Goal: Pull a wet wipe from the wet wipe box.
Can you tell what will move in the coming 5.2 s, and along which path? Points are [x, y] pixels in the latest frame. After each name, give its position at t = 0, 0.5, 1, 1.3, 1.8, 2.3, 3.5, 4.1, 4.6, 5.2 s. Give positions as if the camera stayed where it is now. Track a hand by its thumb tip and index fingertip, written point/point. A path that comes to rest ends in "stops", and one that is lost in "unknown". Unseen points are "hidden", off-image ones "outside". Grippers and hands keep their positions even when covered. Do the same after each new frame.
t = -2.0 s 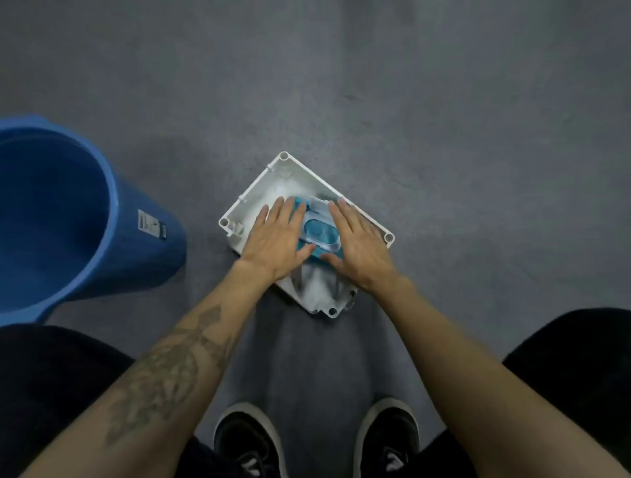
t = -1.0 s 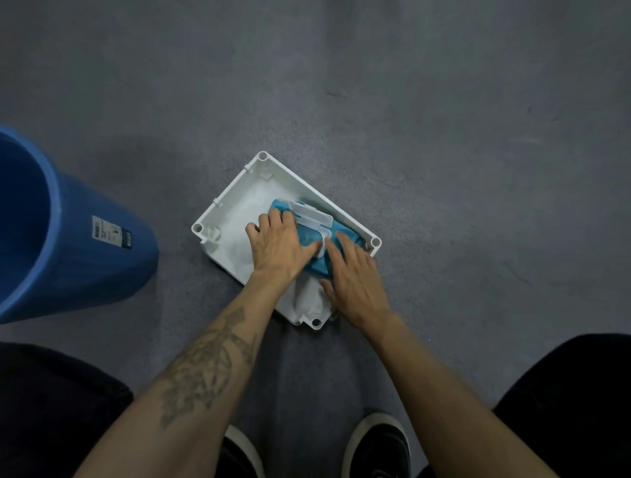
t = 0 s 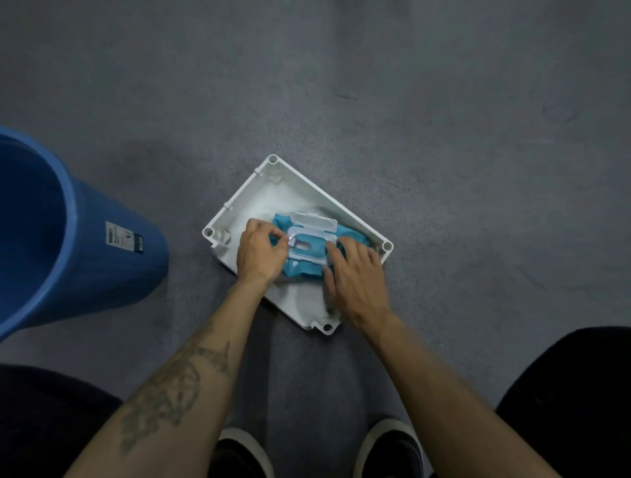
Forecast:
blue wet wipe pack: [315, 246] [316, 255] [317, 256] [317, 256] [316, 257] [318, 255] [325, 258] [323, 258] [313, 258] [317, 257]
white wet wipe: hidden hidden hidden hidden hidden [311, 250] [361, 231] [362, 224] [319, 232] [320, 246]
left hand: [288, 237]/[284, 240] [287, 250]/[285, 253] [288, 252]/[284, 254] [287, 252]/[283, 253] [287, 252]/[283, 254] [292, 251]/[284, 248] [301, 271]/[289, 238] [302, 271]/[290, 234] [280, 256]/[274, 236] [271, 241]/[263, 205]
right hand: [326, 265]/[334, 245] [317, 266]/[319, 261] [316, 268]/[317, 261] [315, 264]/[316, 259] [319, 250]/[321, 255] [309, 263]/[315, 240] [405, 212]/[397, 220] [399, 199]/[387, 205] [328, 214]/[323, 214] [328, 242]/[317, 216]

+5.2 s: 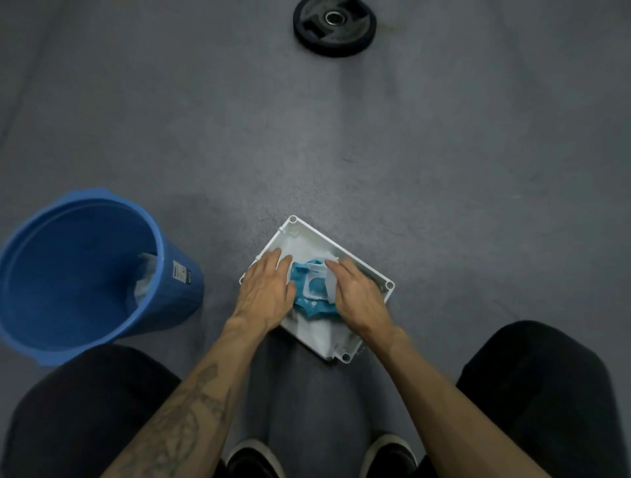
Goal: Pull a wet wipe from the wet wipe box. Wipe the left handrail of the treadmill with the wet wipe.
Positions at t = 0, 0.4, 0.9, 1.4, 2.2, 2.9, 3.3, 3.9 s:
white wet wipe: [330, 281] [354, 255] hidden hidden hidden hidden hidden hidden
left hand: [293, 277]/[287, 249] [324, 307]/[300, 242] unknown
right hand: [337, 278]/[328, 258] [349, 313]/[354, 260] unknown

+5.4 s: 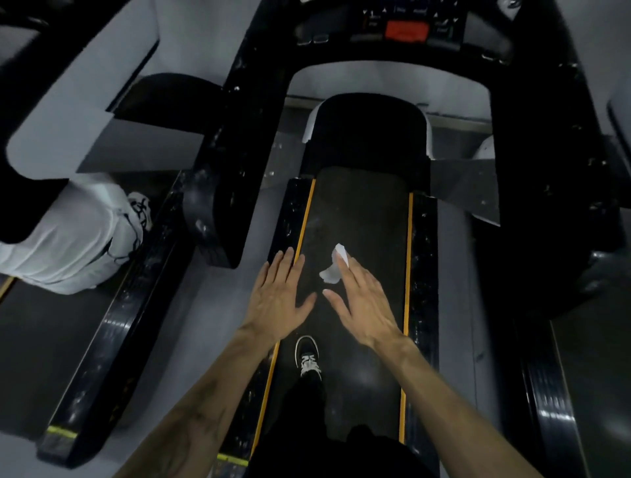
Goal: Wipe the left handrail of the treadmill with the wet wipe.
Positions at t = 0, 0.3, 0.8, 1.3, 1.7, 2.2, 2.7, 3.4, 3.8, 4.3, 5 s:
white wet wipe: [335, 265] [325, 196] [322, 120] [316, 49] [273, 5] [257, 23] [252, 26] stops
left hand: [315, 291]/[299, 253] [306, 217]/[294, 182] [307, 142]/[293, 119] [300, 73]/[278, 59] [265, 56]/[236, 38] [262, 48]/[238, 50] [262, 52]/[237, 47] [262, 54]/[236, 49] [263, 56]/[236, 49] [256, 58]/[236, 53] [263, 54]/[231, 47]
right hand: [328, 287]/[341, 252] [315, 213]/[331, 190] [314, 130]/[325, 112] [308, 57]/[313, 44] [261, 13]/[265, 6] [249, 40]/[245, 29] [247, 37]/[242, 34] [249, 41]/[242, 35] [247, 39]/[240, 34] [240, 41]/[237, 50] [247, 35]/[239, 41]

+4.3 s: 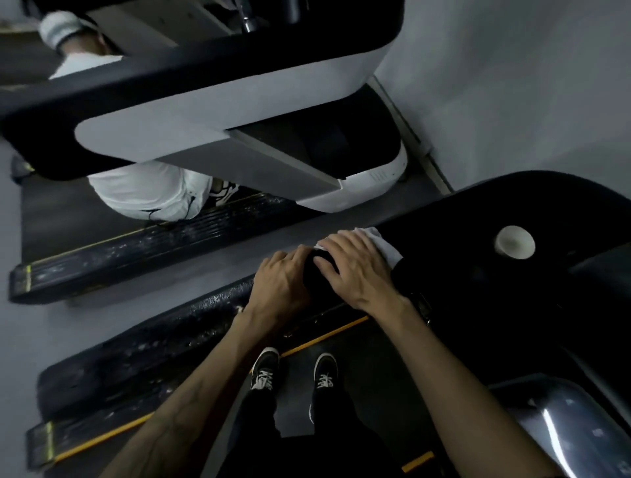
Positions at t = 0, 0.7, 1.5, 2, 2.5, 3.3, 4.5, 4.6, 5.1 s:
white wet wipe: [370, 245] [365, 242] [355, 250] [356, 256] [357, 257] [358, 252] [351, 253] [353, 250] [344, 252]
left hand: [322, 286]/[311, 253] [332, 293]/[312, 244] [321, 299]/[301, 255] [323, 300]/[299, 258] [322, 301]/[299, 258] [318, 294]/[289, 248] [308, 297]/[278, 251] [307, 297]/[277, 253] [305, 303]/[275, 257]
right hand: [319, 256]/[323, 245] [339, 254]/[337, 239] [323, 281]/[326, 245] [329, 292]/[329, 256] [340, 296]/[335, 260] [323, 279]/[329, 244] [325, 286]/[321, 251] [327, 277]/[326, 244] [320, 276]/[316, 249]

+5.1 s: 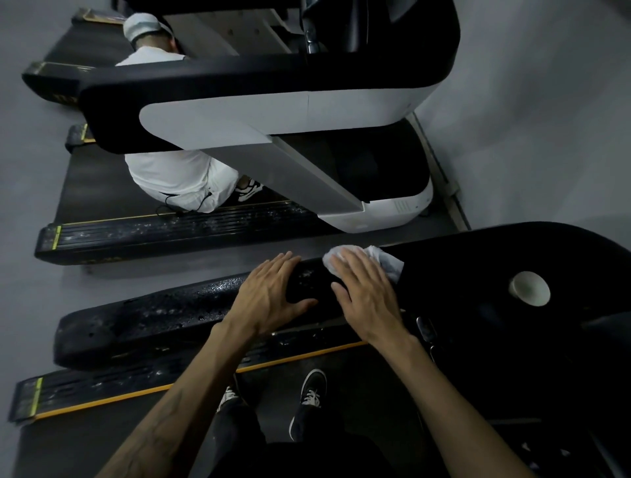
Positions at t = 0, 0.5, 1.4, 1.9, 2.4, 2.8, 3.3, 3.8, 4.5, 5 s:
white wet wipe: [363, 262] [349, 261] [331, 253] [327, 254] [317, 256] [319, 259] [319, 262] [315, 266] [299, 278] [299, 277]
left hand: [317, 301]/[297, 255] [303, 301]/[280, 261] [305, 298]/[280, 266] [297, 305]/[275, 259] [295, 304]/[271, 271] [293, 309]/[272, 259] [276, 311]/[257, 257] [276, 311]/[257, 257] [275, 309]/[256, 257] [262, 313]/[246, 257]
right hand: [336, 280]/[336, 255] [322, 276]/[316, 257] [294, 265]/[303, 258] [292, 267]/[303, 261] [286, 270]/[295, 251] [302, 287]/[306, 256] [293, 286]/[309, 256] [288, 290]/[308, 260] [280, 315]/[291, 276] [285, 311]/[293, 274]

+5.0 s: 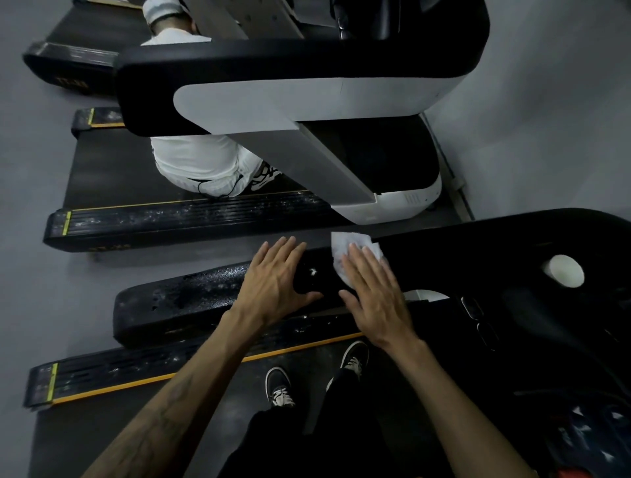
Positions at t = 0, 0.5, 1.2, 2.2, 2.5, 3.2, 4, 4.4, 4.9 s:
white wet wipe: [356, 255] [356, 255] [343, 261] [326, 265] [321, 262] [331, 260] [317, 261] [317, 250] [334, 241]
left hand: [321, 289]/[302, 236] [308, 291]/[289, 243] [306, 294]/[286, 247] [305, 293]/[286, 244] [296, 291]/[272, 246] stops
right hand: [342, 287]/[348, 252] [343, 283]/[347, 251] [326, 295]/[330, 258] [317, 301]/[315, 267] [300, 293]/[305, 258] [320, 288]/[318, 256] [303, 285]/[297, 257] [296, 265]/[296, 245] [304, 248]/[307, 254]

